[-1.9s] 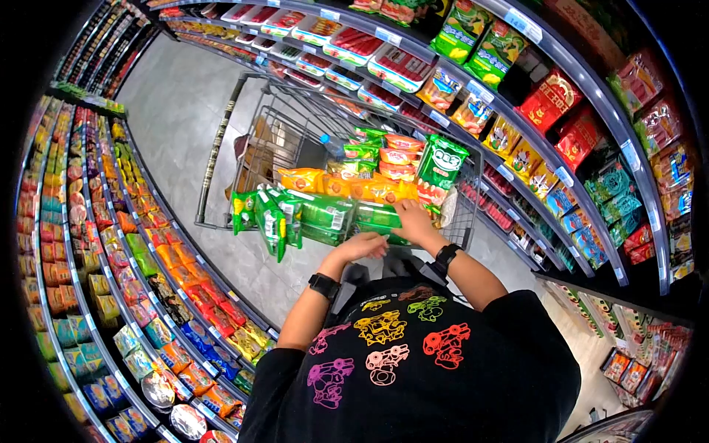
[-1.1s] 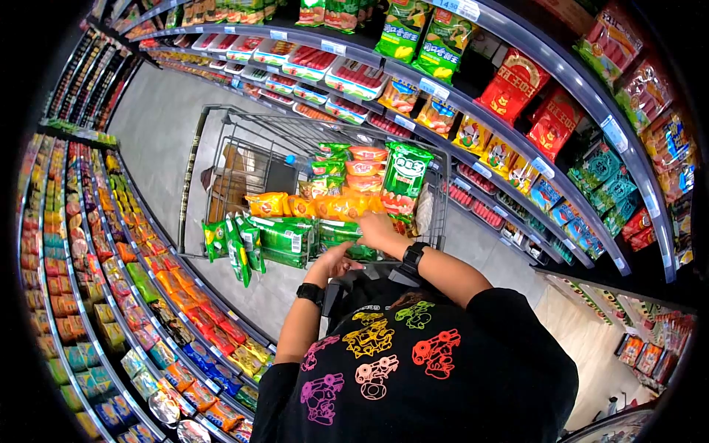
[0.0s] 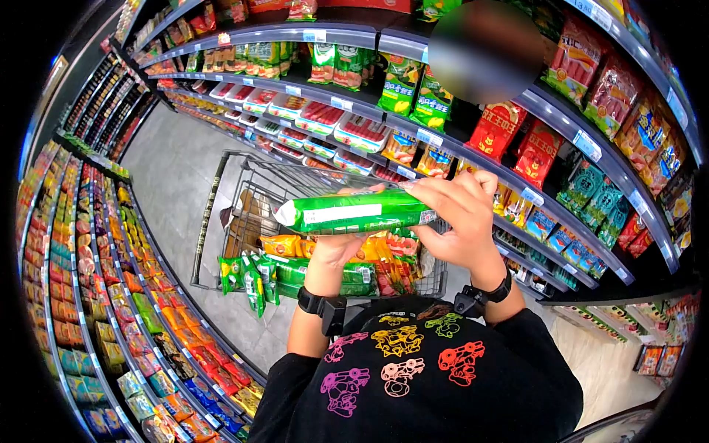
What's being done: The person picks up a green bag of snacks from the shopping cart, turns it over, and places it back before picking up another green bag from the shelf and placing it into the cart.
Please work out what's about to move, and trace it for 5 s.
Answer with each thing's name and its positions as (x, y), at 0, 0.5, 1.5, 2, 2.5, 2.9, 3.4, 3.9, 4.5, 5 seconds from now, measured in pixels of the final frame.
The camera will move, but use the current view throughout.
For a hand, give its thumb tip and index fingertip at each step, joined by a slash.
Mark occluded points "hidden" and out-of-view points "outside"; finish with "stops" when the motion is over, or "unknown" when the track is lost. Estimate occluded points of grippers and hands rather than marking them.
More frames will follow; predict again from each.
green corn sausage bag: (357, 210) (368, 204) (355, 286) hidden hidden hidden (357, 277) stops
green corn sausage bag: (297, 277) (297, 277) (297, 277) (264, 281) (265, 277) (245, 284) (258, 284) (270, 286) (277, 280) (264, 267)
metal shopping cart: (323, 236) (323, 236) (323, 236) (323, 236) (323, 236) (323, 236) (323, 236) (314, 229) (310, 230) (301, 231)
left hand: (358, 230)/(358, 188) (362, 224)/(377, 212) (294, 313)/(299, 316) (267, 311)/(274, 309) (245, 292)/(254, 300) (231, 291)/(244, 293) (245, 290)/(249, 292) (233, 297)/(245, 284) (239, 285)/(249, 272) (228, 275)/(239, 262)
right hand: (420, 217)/(414, 189) (391, 221)/(392, 192) (326, 276)/(323, 262) (260, 294)/(274, 283) (251, 290)/(268, 281) (233, 322)/(236, 315) (341, 257)/(347, 252) (360, 241)/(366, 236) (353, 228)/(359, 224) (351, 225)/(356, 222)

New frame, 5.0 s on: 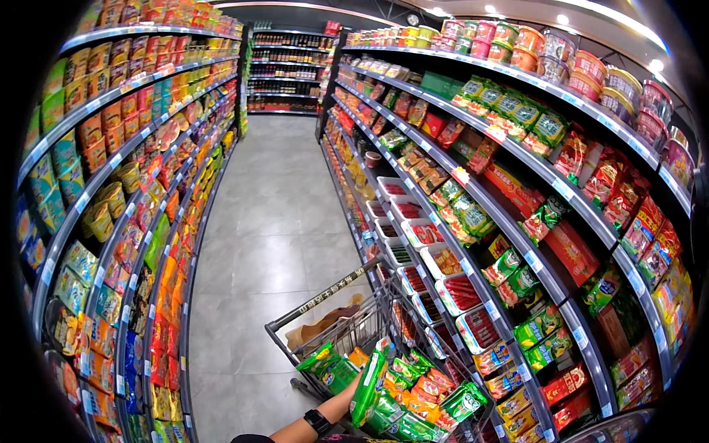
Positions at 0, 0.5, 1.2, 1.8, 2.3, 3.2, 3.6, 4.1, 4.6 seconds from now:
green corn sausage bag: (369, 384) (340, 382) (340, 377) (457, 418) (497, 424) (603, 327) (622, 318) (611, 321) (611, 322)
metal shopping cart: (382, 365) (364, 355) (341, 342) (345, 333) stops
left hand: (363, 379)/(377, 375) (333, 381)/(349, 376) (345, 382)/(363, 379) (466, 422)/(475, 427) (505, 422)/(502, 429) (597, 340)/(597, 332) (615, 333)/(623, 312) (605, 335)/(612, 320) (605, 335)/(609, 321)
right hand: (438, 397)/(440, 396) (437, 399)/(439, 399) (442, 414)/(444, 415) (483, 414)/(466, 410) (518, 416)/(511, 410) (614, 336)/(611, 328) (629, 318)/(627, 312) (615, 321)/(620, 317) (615, 328)/(615, 330)

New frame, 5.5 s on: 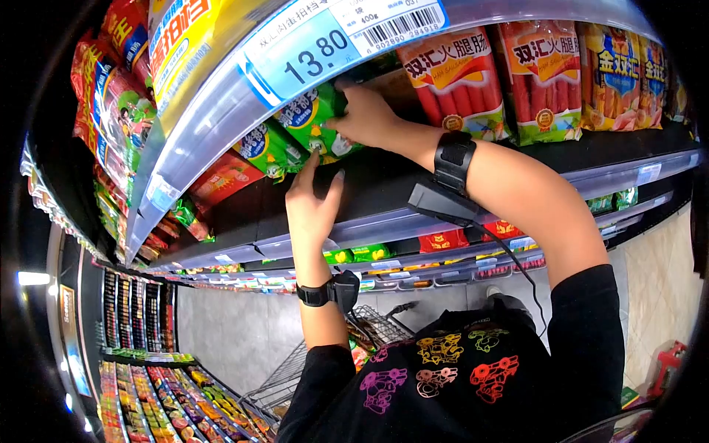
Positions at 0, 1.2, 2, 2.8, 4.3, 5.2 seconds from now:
green corn sausage bag: (315, 120) (302, 106) (307, 119) stops
left hand: (335, 176)/(315, 152) (339, 175)/(307, 159) (304, 183)/(288, 170) (414, 378)/(408, 375) outside/(406, 436) outside/(331, 439)
right hand: (328, 124)/(331, 98) (332, 124)/(346, 91) (319, 124)/(334, 96) (398, 363)/(398, 361) (408, 433)/(409, 431) (303, 433)/(313, 434)

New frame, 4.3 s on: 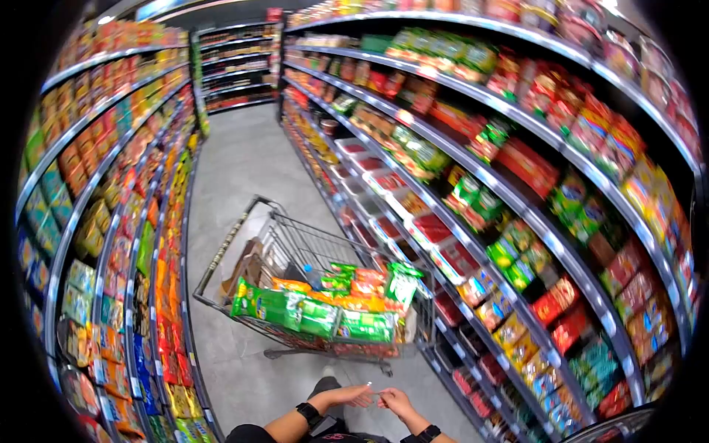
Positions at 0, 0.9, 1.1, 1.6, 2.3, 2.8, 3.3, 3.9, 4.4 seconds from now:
green corn sausage bag: (317, 317) (290, 311) (282, 310) (293, 309) (369, 378) (440, 404) (406, 358) (400, 319) (427, 321)
left hand: (365, 384)/(371, 393) (278, 313)/(295, 323) (278, 314)/(296, 323) (275, 314)/(289, 318) (361, 383)/(367, 386) (422, 404)/(433, 409) (391, 352)/(390, 364) (395, 318)/(393, 319) (425, 323)/(422, 315)
right hand: (380, 392)/(378, 393) (300, 289)/(298, 300) (294, 294)/(290, 304) (294, 306)/(290, 313) (396, 396)/(380, 382) (437, 396)/(421, 394) (413, 365)/(402, 352) (404, 315)/(402, 311) (435, 325)/(435, 315)

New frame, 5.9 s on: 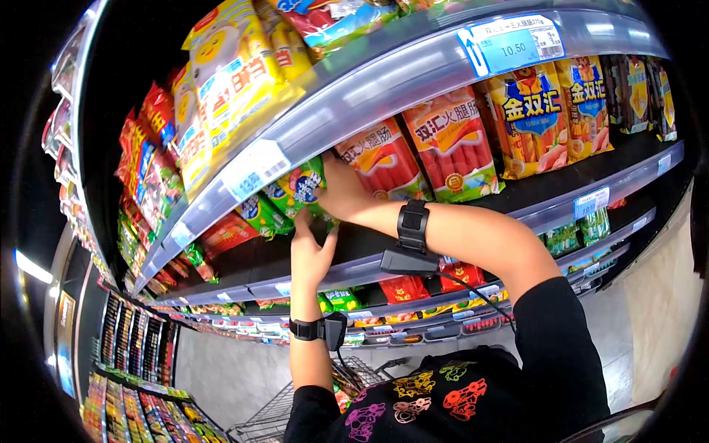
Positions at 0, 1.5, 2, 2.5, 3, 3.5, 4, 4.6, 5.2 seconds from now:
green corn sausage bag: (301, 186) (331, 178) (331, 176) stops
left hand: (334, 230)/(310, 208) (344, 236)/(328, 207) (301, 236)/(298, 225) (367, 335)/(363, 323) (400, 415)/(396, 413) outside outside outside outside
right hand: (316, 190)/(320, 157) (340, 215)/(340, 205) (334, 219)/(337, 218) (304, 225)/(302, 213) (411, 393)/(408, 387) outside outside outside outside

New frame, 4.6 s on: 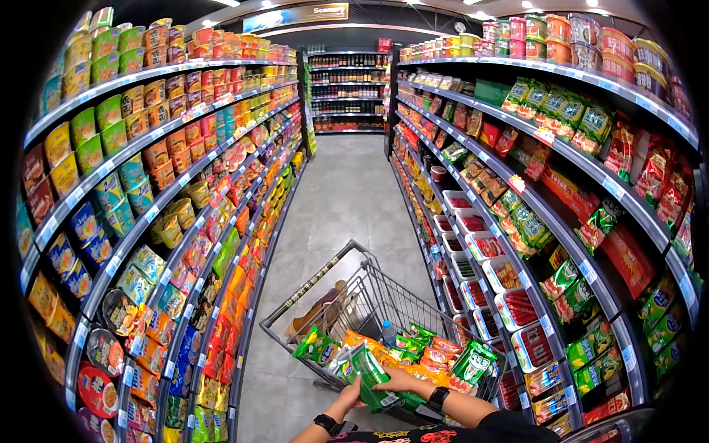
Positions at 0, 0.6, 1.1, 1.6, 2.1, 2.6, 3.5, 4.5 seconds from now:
green corn sausage bag: (371, 378) (407, 390) (480, 408) (586, 400) (666, 356) hidden hidden hidden
left hand: (359, 375)/(366, 389) (415, 398)/(428, 396) (474, 402)/(479, 413) (575, 423)/(577, 414) (643, 390)/(660, 360) (657, 377)/(671, 348) (655, 379)/(662, 367) (654, 378)/(660, 368)
right hand: (373, 388)/(377, 372) (418, 388)/(410, 393) (492, 406)/(479, 403) (590, 419)/(600, 394) unknown

